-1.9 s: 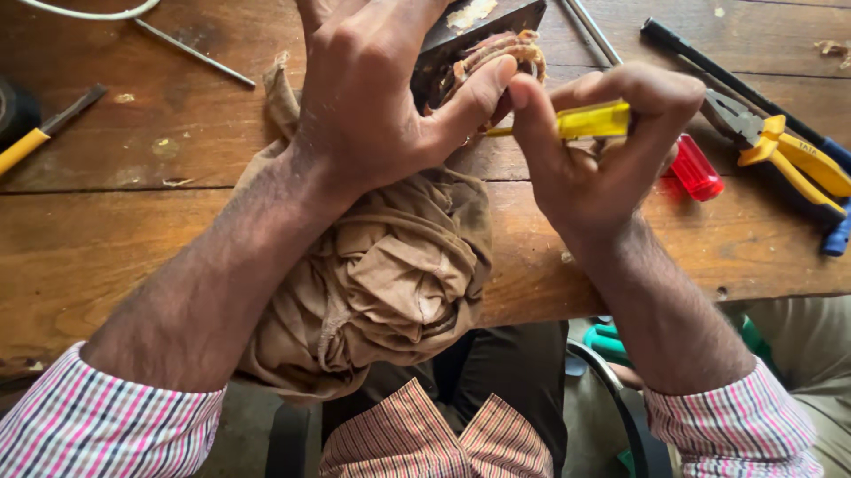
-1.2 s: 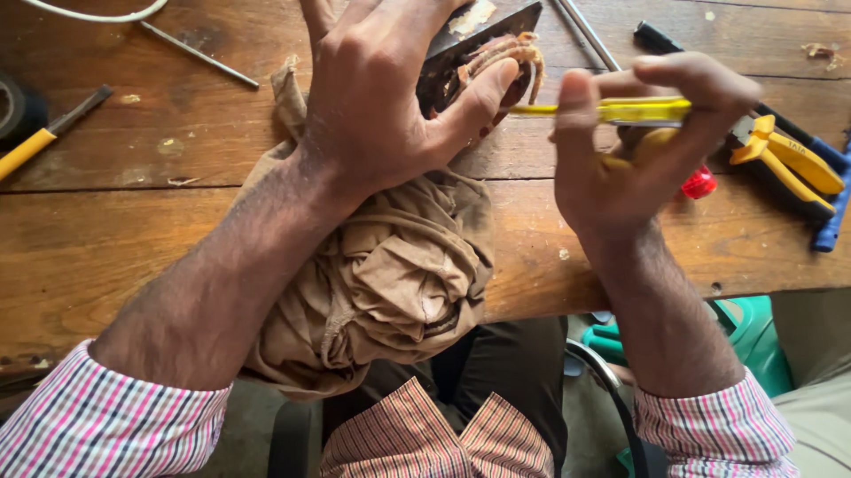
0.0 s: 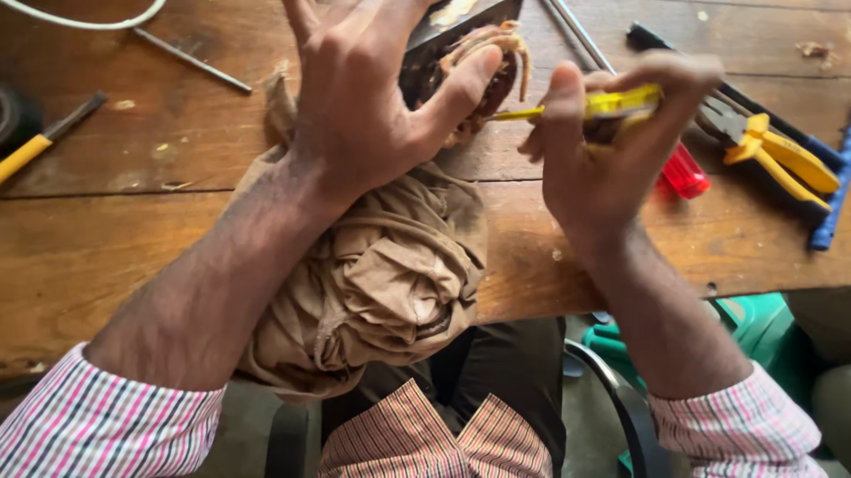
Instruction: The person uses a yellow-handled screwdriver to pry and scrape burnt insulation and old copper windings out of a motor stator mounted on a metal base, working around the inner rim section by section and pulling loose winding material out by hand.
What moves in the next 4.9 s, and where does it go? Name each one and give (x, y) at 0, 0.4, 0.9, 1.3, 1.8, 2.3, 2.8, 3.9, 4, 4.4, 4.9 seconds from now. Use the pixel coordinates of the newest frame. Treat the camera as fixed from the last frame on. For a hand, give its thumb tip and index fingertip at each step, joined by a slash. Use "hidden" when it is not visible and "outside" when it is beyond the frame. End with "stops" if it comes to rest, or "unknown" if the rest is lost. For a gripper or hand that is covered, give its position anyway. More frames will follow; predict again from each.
yellow-handled screwdriver: (592, 106) (630, 113) (556, 119) (637, 117) (568, 119) (631, 87) (568, 97) (568, 121) (625, 113) (606, 141) (557, 130)
motor stator with copper windings: (459, 66) (460, 58) (463, 63) (464, 62) (462, 69) (464, 50) (463, 58) (485, 58) (478, 51) (490, 55) (483, 51)
long strand of copper winding: (505, 39) (509, 34) (511, 41) (509, 39) (508, 46) (513, 34) (504, 38) (531, 40) (528, 29) (544, 36) (527, 26)
left hand: (479, 59)/outside (477, 65)/outside (474, 67)/(444, 8) (475, 70)/(450, 1) (465, 70)/(444, 7) (467, 73)/(437, 8) (465, 74)/(437, 10) (465, 69)/(438, 7) stops
right hand: (591, 76)/(653, 79) (607, 79)/(654, 81) (555, 104)/(600, 96) (583, 95)/(611, 93) (574, 91)/(608, 89) (579, 65)/(631, 59) (566, 66)/(619, 56) (536, 95)/(583, 95) (554, 90)/(604, 91) (558, 103)/(614, 105) (519, 116)/(566, 115)

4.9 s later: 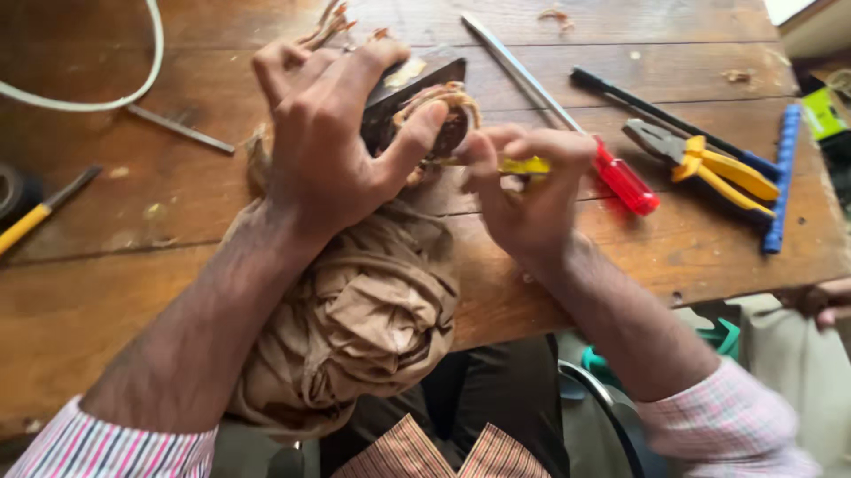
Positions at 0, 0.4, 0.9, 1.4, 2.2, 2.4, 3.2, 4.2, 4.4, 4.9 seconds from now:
yellow-handled screwdriver: (512, 166) (559, 128) (578, 110) (512, 116) (580, 212) stops
motor stator with copper windings: (419, 117) (404, 106) (432, 95) (377, 122) stops
brown cloth rag: (359, 319) (359, 319) (359, 319) (359, 319) (464, 284) (498, 252) (449, 398) (521, 185) (504, 179) outside
long strand of copper winding: (452, 96) (440, 59) (455, 46) (437, 50) (437, 50) (437, 50) hidden hidden hidden hidden
left hand: (425, 114)/(396, 63) (402, 72)/(382, 49) (375, 72)/(333, 54) (357, 35)/(335, 39) (393, 221)/(429, 199) (455, 262)/(492, 227) (480, 425)/(496, 336) (328, 84)/(272, 44) (287, 211)/(259, 174) outside
right hand: (479, 155)/(520, 152) (531, 115)/(581, 118) (509, 107)/(577, 54) (469, 92)/(498, 52) (477, 286)/(522, 207) (505, 229)/(519, 186) (427, 347)/(459, 314) (435, 43)/outside (391, 85)/(431, 44) outside

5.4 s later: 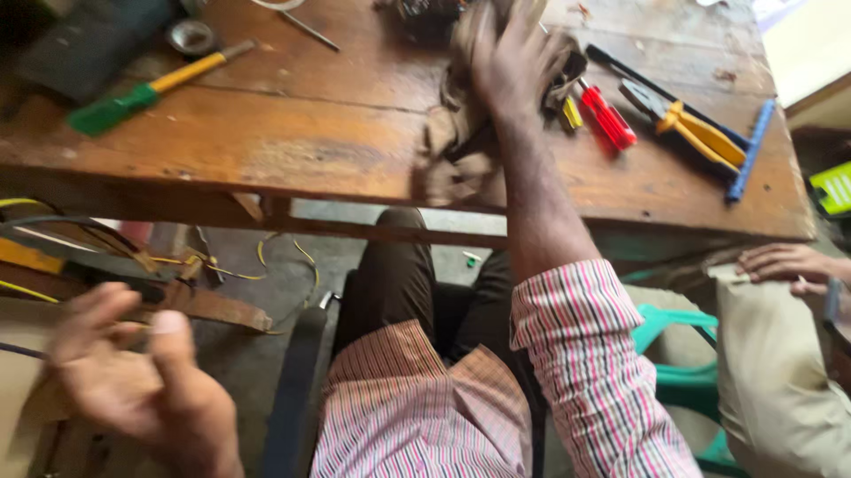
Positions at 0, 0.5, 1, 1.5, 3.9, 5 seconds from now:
motor stator with copper windings: (425, 16) (425, 16) hidden hidden outside (457, 65)
brown cloth rag: (485, 106) (380, 168) (590, 185) (229, 281) (268, 133) (268, 133)
left hand: (167, 322)/(117, 310) (229, 298)/(193, 279) (207, 297)/(179, 288) (199, 290)/(226, 257) outside (443, 65)/(460, 31)
right hand: outside (362, 162)/(353, 134) (638, 209)/(639, 177) (267, 337)/(247, 293) (537, 95)/(537, 73) (544, 35)/(541, 41)

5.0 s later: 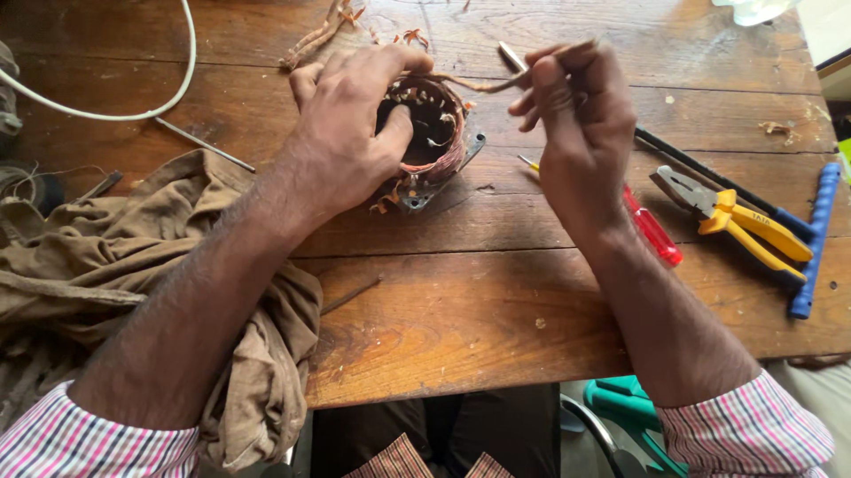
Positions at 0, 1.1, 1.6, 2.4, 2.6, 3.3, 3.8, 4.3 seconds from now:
motor stator with copper windings: (425, 139) (462, 206) (458, 207) (463, 210) (461, 207) (478, 205) stops
yellow-handled pliers: (722, 214) (722, 214) (722, 214) (722, 214) (722, 214) (722, 214) (730, 197) (716, 173)
long strand of copper winding: (512, 82) (578, 79) (547, 110) (594, 89) (589, 87) (472, 155) (447, 77) (485, 104)
left hand: (405, 117)/(424, 70) (453, 186)/(465, 144) (462, 151)/(461, 139) (465, 156)/(462, 145) (466, 154)/(467, 137) (483, 118)/(480, 101) (469, 71)/(467, 81) (506, 76)/(503, 55)
right hand: (540, 79)/(535, 82) (570, 77)/(556, 85) (533, 91)/(518, 89) (570, 64)/(515, 105) (551, 68)/(512, 90) (636, 84)/(645, 68) (718, 225)/(754, 207) (696, 204)/(732, 195)

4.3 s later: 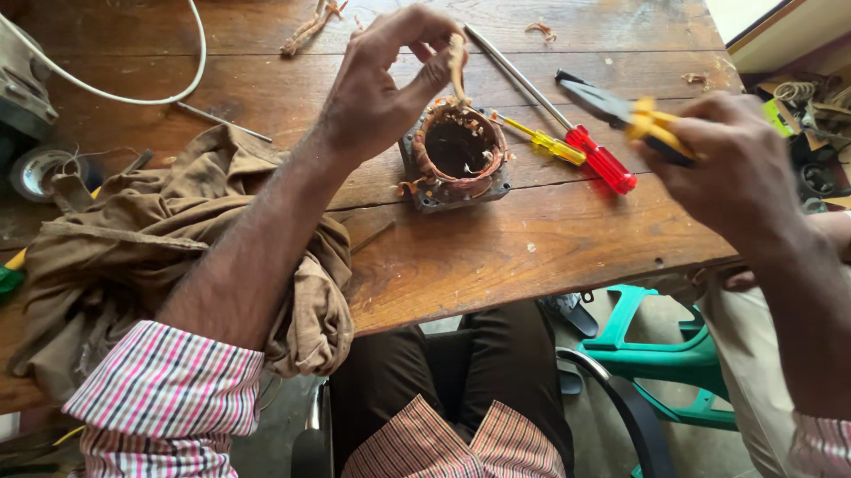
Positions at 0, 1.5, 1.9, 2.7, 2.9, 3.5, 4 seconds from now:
yellow-handled screwdriver: (545, 141) (545, 141) (545, 141) (545, 141) (545, 141) (555, 100) (558, 103)
motor stator with copper windings: (456, 157) (456, 157) (456, 157) (440, 176) (434, 185) (449, 188) (452, 186)
yellow-handled pliers: (644, 122) (517, 109) (556, 75) (558, 60) (559, 72) (551, 58) (551, 58)
long strand of copper winding: (456, 56) hidden hidden (344, 74) stops
right hand: (633, 154)/(661, 144) (526, 134)/(539, 99) (550, 108)/(561, 115) (552, 74)/(587, 69) (565, 90)/(584, 88) (557, 89)/(558, 81) (559, 96)/(556, 102)

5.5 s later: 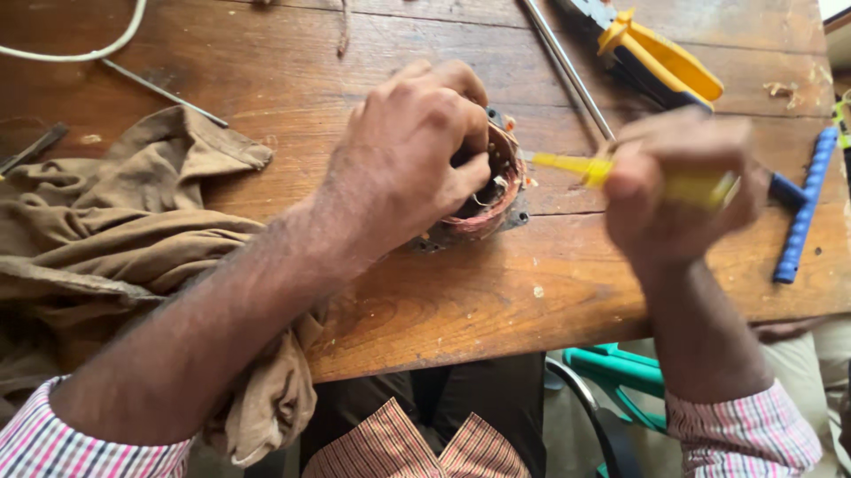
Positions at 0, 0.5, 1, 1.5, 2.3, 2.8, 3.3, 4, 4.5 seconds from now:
yellow-handled screwdriver: (625, 174) (534, 222) (532, 225) (574, 176) (643, 167) (636, 171) (574, 182) (526, 196) (525, 201)
motor stator with copper windings: (476, 183) (491, 185) (487, 181) (480, 186) (460, 170) (463, 174) (462, 175) (455, 177) (448, 174)
left hand: (484, 156)/(474, 154) (496, 147)/(476, 149) (497, 147)/(474, 153) (490, 155)/(465, 156) (454, 93)/(429, 98) (471, 147)/(480, 127) (435, 163)/(444, 154) (438, 168)/(447, 152) (439, 174)/(458, 159)
right hand: (627, 176)/(659, 137) (530, 198)/(553, 200) (520, 204)/(540, 198) (542, 141)/(574, 153) (644, 132)/(655, 146) (632, 145)/(650, 143) (542, 178)/(571, 159) (485, 192)/(504, 177) (494, 181)/(509, 184)

